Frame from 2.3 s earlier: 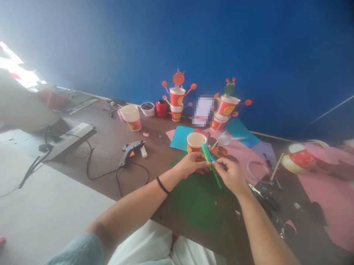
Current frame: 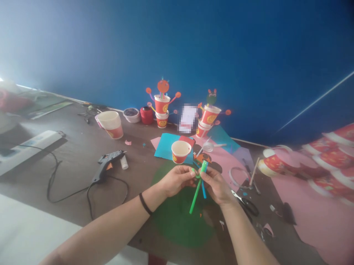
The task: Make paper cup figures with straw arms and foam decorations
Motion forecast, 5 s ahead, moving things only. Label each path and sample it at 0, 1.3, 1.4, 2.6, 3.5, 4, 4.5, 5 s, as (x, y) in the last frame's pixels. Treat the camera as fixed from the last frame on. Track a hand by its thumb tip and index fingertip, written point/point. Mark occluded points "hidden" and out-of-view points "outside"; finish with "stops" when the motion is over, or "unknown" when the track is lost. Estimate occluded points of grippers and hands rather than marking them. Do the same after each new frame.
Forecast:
bundle of green and blue straws: (200, 183) (201, 177) (202, 177) (200, 175) (201, 182) (218, 173) (225, 158) (202, 162)
red paper cup with punched holes: (180, 152) (180, 152) (180, 152) (180, 152) (180, 152) (182, 154) (193, 165) (198, 169)
left hand: (196, 173)/(196, 177) (197, 174)/(196, 174) (197, 175)/(196, 176) (202, 180)/(198, 183) (205, 188)/(198, 190) (190, 165)/(172, 141) (197, 179)/(194, 153) (199, 184)/(198, 156)
right hand: (202, 172)/(198, 173) (202, 170)/(201, 170) (202, 170)/(201, 171) (200, 168)/(200, 170) (205, 169)/(201, 169) (228, 162)/(227, 163) (227, 159)/(223, 151) (202, 165)/(197, 160)

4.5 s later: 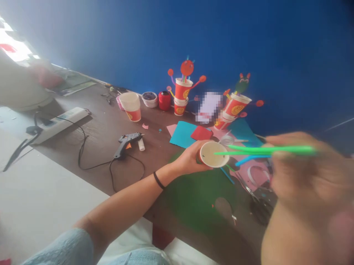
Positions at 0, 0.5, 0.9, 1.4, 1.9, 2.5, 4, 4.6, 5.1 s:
bundle of green and blue straws: (265, 151) (229, 152) (228, 151) (221, 157) (220, 153) (219, 149) (232, 164) (231, 162) (231, 162)
red paper cup with punched holes: (212, 155) (217, 160) (217, 160) (214, 160) (215, 160) (212, 159) (216, 163) stops
left hand: (216, 169)/(216, 142) (217, 175)/(219, 146) (217, 177)/(220, 147) (217, 176)/(219, 149) (215, 178)/(220, 149) (217, 176)/(219, 148) (220, 182)/(223, 155) stops
right hand: (267, 152)/(265, 142) (228, 156)/(223, 150) (228, 152)/(224, 151) (220, 159)/(216, 160) (219, 154)/(217, 156) (217, 150)/(215, 145) (229, 164)/(228, 162) (226, 162)/(224, 159) (225, 161)/(224, 160)

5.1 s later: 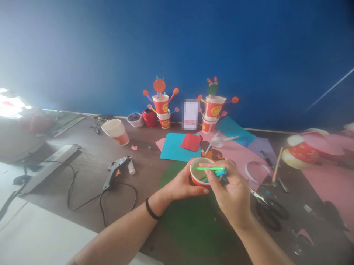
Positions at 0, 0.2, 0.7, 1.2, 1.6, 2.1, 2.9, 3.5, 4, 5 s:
bundle of green and blue straws: (213, 170) (213, 173) (213, 168) hidden hidden hidden hidden (205, 179) (222, 186) hidden
red paper cup with punched holes: (201, 173) (200, 172) (201, 177) (202, 178) (204, 182) (201, 180) (202, 182) (199, 179) (201, 190) (205, 213)
left hand: (210, 194)/(207, 162) (210, 191)/(207, 162) (212, 197)/(203, 162) (212, 197)/(206, 169) (213, 198)/(210, 172) (212, 196)/(204, 175) (214, 202)/(210, 169) (210, 199)/(210, 169) (205, 200)/(213, 180) (206, 220)/(213, 194)
right hand: (208, 171)/(207, 169) (208, 173)/(208, 172) (212, 179)/(210, 182) (212, 174)/(210, 173) (213, 176)/(211, 180) (208, 176)/(207, 177) (205, 178)/(204, 178) (205, 178)/(203, 176) (211, 176)/(205, 171) (217, 195)/(217, 196)

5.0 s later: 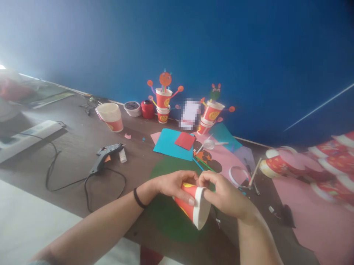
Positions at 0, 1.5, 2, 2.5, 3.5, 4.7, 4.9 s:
bundle of green and blue straws: hidden (212, 163) (206, 149) (181, 158) (193, 176) (192, 179) (193, 181)
red paper cup with punched holes: (193, 204) (194, 171) (186, 150) stops
black-handled scissors: (248, 205) (248, 205) (248, 205) (248, 205) (218, 209) (212, 205) (212, 205)
left hand: (194, 210)/(202, 189) (195, 172)/(199, 159) (178, 160)/(174, 148) (184, 155)/(186, 156) (201, 179)/(198, 180) stops
right hand: (205, 190)/(205, 191) (228, 156)/(226, 156) (221, 157)/(223, 159) (211, 178)/(212, 174) (214, 215)/(216, 210) (210, 212)/(216, 216) (210, 213)/(216, 217)

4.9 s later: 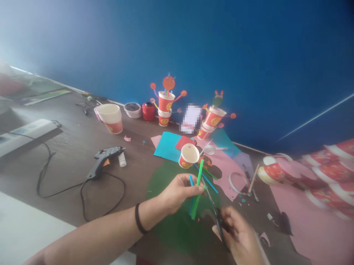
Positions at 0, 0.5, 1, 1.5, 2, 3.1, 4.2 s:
bundle of green and blue straws: (197, 188) (198, 191) (198, 192) (199, 194) (198, 194) (210, 205) (195, 178)
black-handled scissors: (217, 214) (217, 217) (218, 219) (218, 220) (216, 217) (245, 218) (229, 185)
left hand: (206, 188)/(203, 190) (208, 191)/(205, 192) (208, 192)/(206, 192) (208, 197)/(206, 196) (208, 196)/(206, 196) (209, 205)/(204, 214) (197, 177)/(202, 170)
right hand: (214, 222)/(219, 226) (215, 225)/(220, 228) (214, 225)/(220, 229) (213, 227)/(218, 226) (212, 223)/(220, 228) (240, 224)/(247, 216) (214, 184)/(220, 182)

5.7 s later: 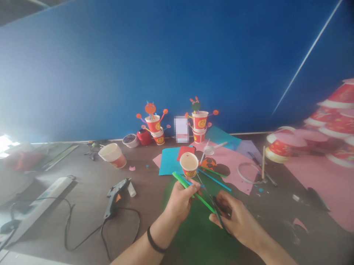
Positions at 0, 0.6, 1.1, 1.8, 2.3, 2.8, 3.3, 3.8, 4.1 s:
bundle of green and blue straws: (192, 191) (193, 191) (195, 194) (199, 197) (200, 204) (199, 150) (191, 161) stops
red paper cup with punched holes: (189, 164) (189, 164) (189, 164) (189, 164) (189, 164) (189, 167) (193, 170) stops
black-handled scissors: (216, 206) (216, 206) (222, 211) (260, 211) hidden hidden hidden hidden hidden
left hand: (200, 184)/(196, 188) (200, 183)/(196, 187) (202, 186)/(198, 191) (207, 192)/(201, 186) (215, 215)/(214, 213) (194, 182)/(181, 159) (193, 183)/(187, 162) (192, 182)/(184, 163) (192, 181)/(184, 164)
right hand: (211, 214)/(221, 211) (210, 216)/(224, 213) (216, 219)/(230, 221) (275, 222)/(280, 220) (198, 193)/(199, 193) (197, 146)/(202, 146) (190, 158)/(193, 158) stops

